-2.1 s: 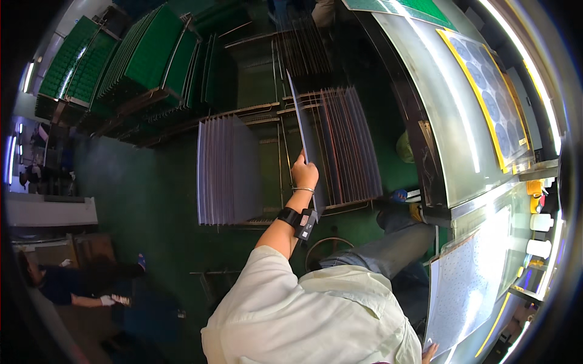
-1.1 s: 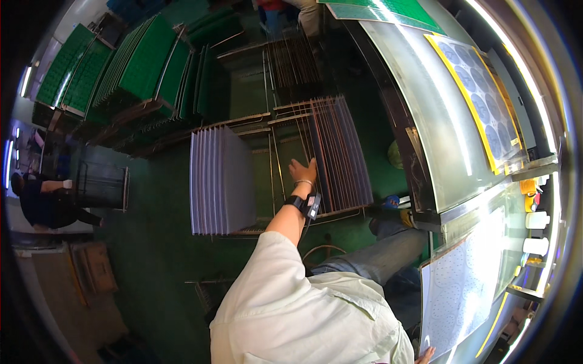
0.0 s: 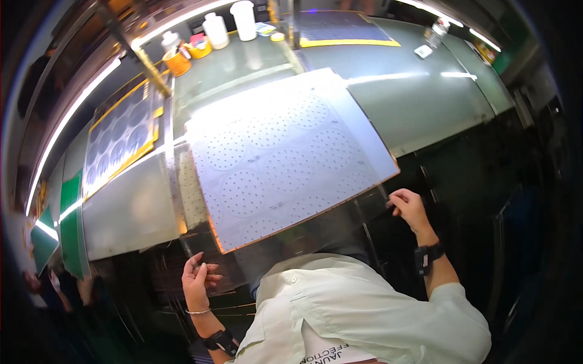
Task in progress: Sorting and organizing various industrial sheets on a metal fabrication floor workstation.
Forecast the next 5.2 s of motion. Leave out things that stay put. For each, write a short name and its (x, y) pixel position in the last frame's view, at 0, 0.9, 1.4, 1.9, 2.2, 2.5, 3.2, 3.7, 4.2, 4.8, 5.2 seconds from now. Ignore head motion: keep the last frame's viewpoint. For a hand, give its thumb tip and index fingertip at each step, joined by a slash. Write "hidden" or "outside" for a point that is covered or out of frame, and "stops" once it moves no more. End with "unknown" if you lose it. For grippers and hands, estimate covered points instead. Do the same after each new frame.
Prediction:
pale blue drilled panel: (287, 164) (289, 162) (285, 158) (282, 157) (280, 158) (282, 157) (275, 157) (264, 161) (270, 154) stops
clear film with circle patterns: (291, 187) (288, 169) (289, 161) (286, 158) (284, 160) (286, 158) (281, 157) (266, 164) (270, 157) (268, 152) (268, 152)
left hand: (204, 265)/(200, 255) (215, 255)/(211, 249) (222, 250)/(217, 243) (219, 248)/(216, 241) (219, 246)/(213, 239) (221, 246)/(215, 240) (220, 241)/(212, 238) (199, 250)/(192, 244) (197, 180)/(187, 164) (190, 134)/(180, 126) (187, 136)/(180, 126)
right hand: (394, 196)/(393, 194) (395, 176)/(399, 179) (404, 170)/(407, 175) (402, 172)/(406, 175) (403, 172)/(407, 176) (404, 170)/(407, 175) (412, 170)/(412, 173) (368, 152)/(359, 134) (327, 87)/(325, 77) stops

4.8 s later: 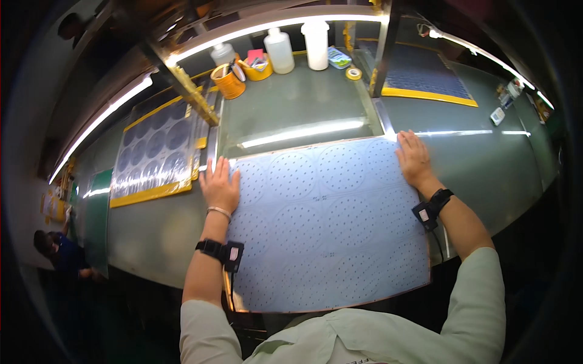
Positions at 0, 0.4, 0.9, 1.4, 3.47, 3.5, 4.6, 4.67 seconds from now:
left hand: (237, 174)/(226, 161) (233, 176)/(226, 162) (247, 174)/(229, 158) (252, 255)/(224, 238) outside outside (272, 327)/(275, 324) (275, 323)/(280, 322)
right hand: (402, 151)/(402, 136) (399, 152)/(402, 135) (403, 160)/(408, 138) (435, 274)/(431, 263) (93, 332)/(91, 322) (105, 345)/(100, 338) (248, 307)/(246, 302) (261, 307)/(259, 303)

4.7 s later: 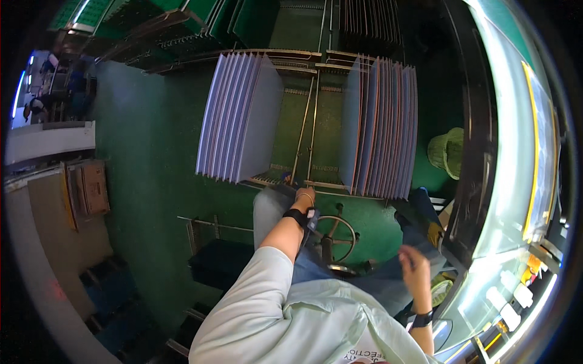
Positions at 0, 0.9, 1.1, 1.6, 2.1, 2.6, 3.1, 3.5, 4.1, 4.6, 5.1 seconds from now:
left hand: (312, 187)/(309, 188) (296, 161)/(301, 164) (305, 156)/(300, 156) (315, 120)/(311, 121) (313, 122)/(312, 126) (305, 152)/(297, 158) (304, 160)/(297, 164) (309, 167)/(299, 173) (326, 203)/(321, 201) (322, 240)/(316, 231) (446, 275)/(467, 255)
right hand: (404, 257)/(404, 249) (343, 235)/(338, 233) (322, 214)/(320, 215) (316, 206)/(312, 205) (310, 212)/(308, 206) (311, 214)/(309, 213) (312, 211)/(310, 209) (319, 221)/(315, 220) (367, 206)/(362, 198) (486, 294)/(495, 281) unknown

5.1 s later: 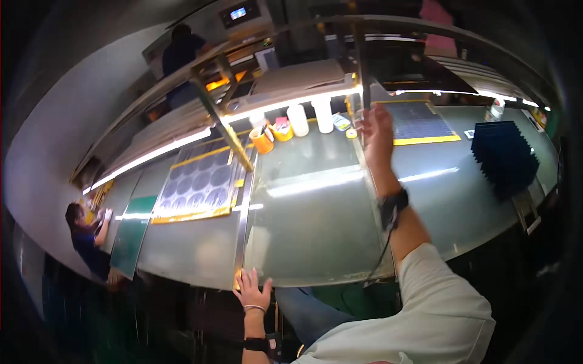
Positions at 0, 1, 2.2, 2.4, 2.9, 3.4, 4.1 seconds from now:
black circuit-pattern film: (410, 71) (434, 112) (439, 214) (442, 218) stops
bright blue drilled panel: hidden (431, 112) (438, 214) (441, 220) stops
left hand: (271, 283)/(252, 270) (268, 281)/(248, 268) (258, 274)/(241, 262) (244, 269)/(240, 264) (283, 277)/(280, 274) (287, 278)/(283, 275) (292, 276)/(289, 275)
right hand: (377, 110)/(373, 105) (444, 160)/(440, 161) (430, 264)/(428, 269) (417, 291)/(405, 292) outside (417, 363)/outside outside

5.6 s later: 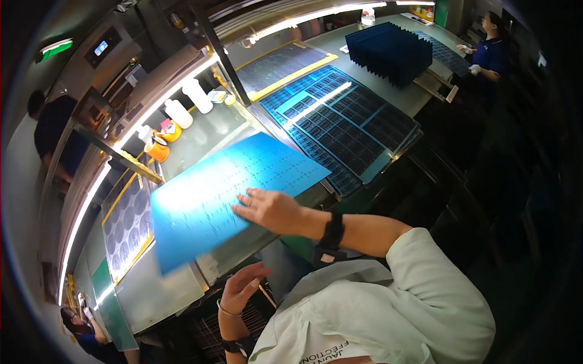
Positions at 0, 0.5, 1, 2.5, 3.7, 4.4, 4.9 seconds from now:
black circuit-pattern film: (351, 118) (351, 118) (375, 118) (350, 136) (350, 136) (348, 135) (356, 80)
bright blue drilled panel: (351, 120) (351, 120) (375, 117) (349, 135) stops
bright blue drilled panel: (228, 196) (251, 197) stops
left hand: (259, 281)/(263, 265) (270, 262)/(255, 235) (264, 266)/(249, 240) unknown
right hand: (254, 214)/(237, 206) (353, 195)/(355, 161) (423, 117)/(418, 112) (367, 216)/(358, 205) (367, 209)/(363, 198) (370, 184)/(371, 185) (378, 60)/(381, 65)

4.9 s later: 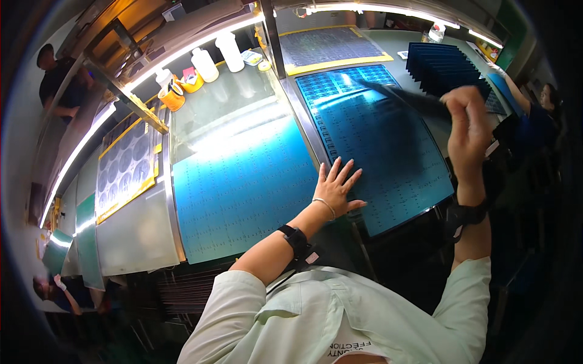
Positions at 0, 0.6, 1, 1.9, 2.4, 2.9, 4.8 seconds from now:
black circuit-pattern film: (414, 102) (319, 152) (271, 172) (242, 193) (241, 194) (231, 197) (229, 201)
bright blue drilled panel: (244, 189) (244, 189) (244, 189) (244, 189) (232, 195) (224, 195) (228, 198)
left hand: (366, 204)/(362, 169) (232, 154)/(261, 152) (203, 213)/(205, 215) (184, 253)/(185, 252) (198, 259)/(191, 253) (184, 261)/(179, 258) (173, 187)/(159, 185)
right hand: (454, 101)/(454, 107) (411, 204)/(413, 202) (351, 209)/(358, 193) (336, 218)/(343, 216) (344, 215)/(350, 214) (330, 224)/(320, 205) (311, 243)/(316, 213)

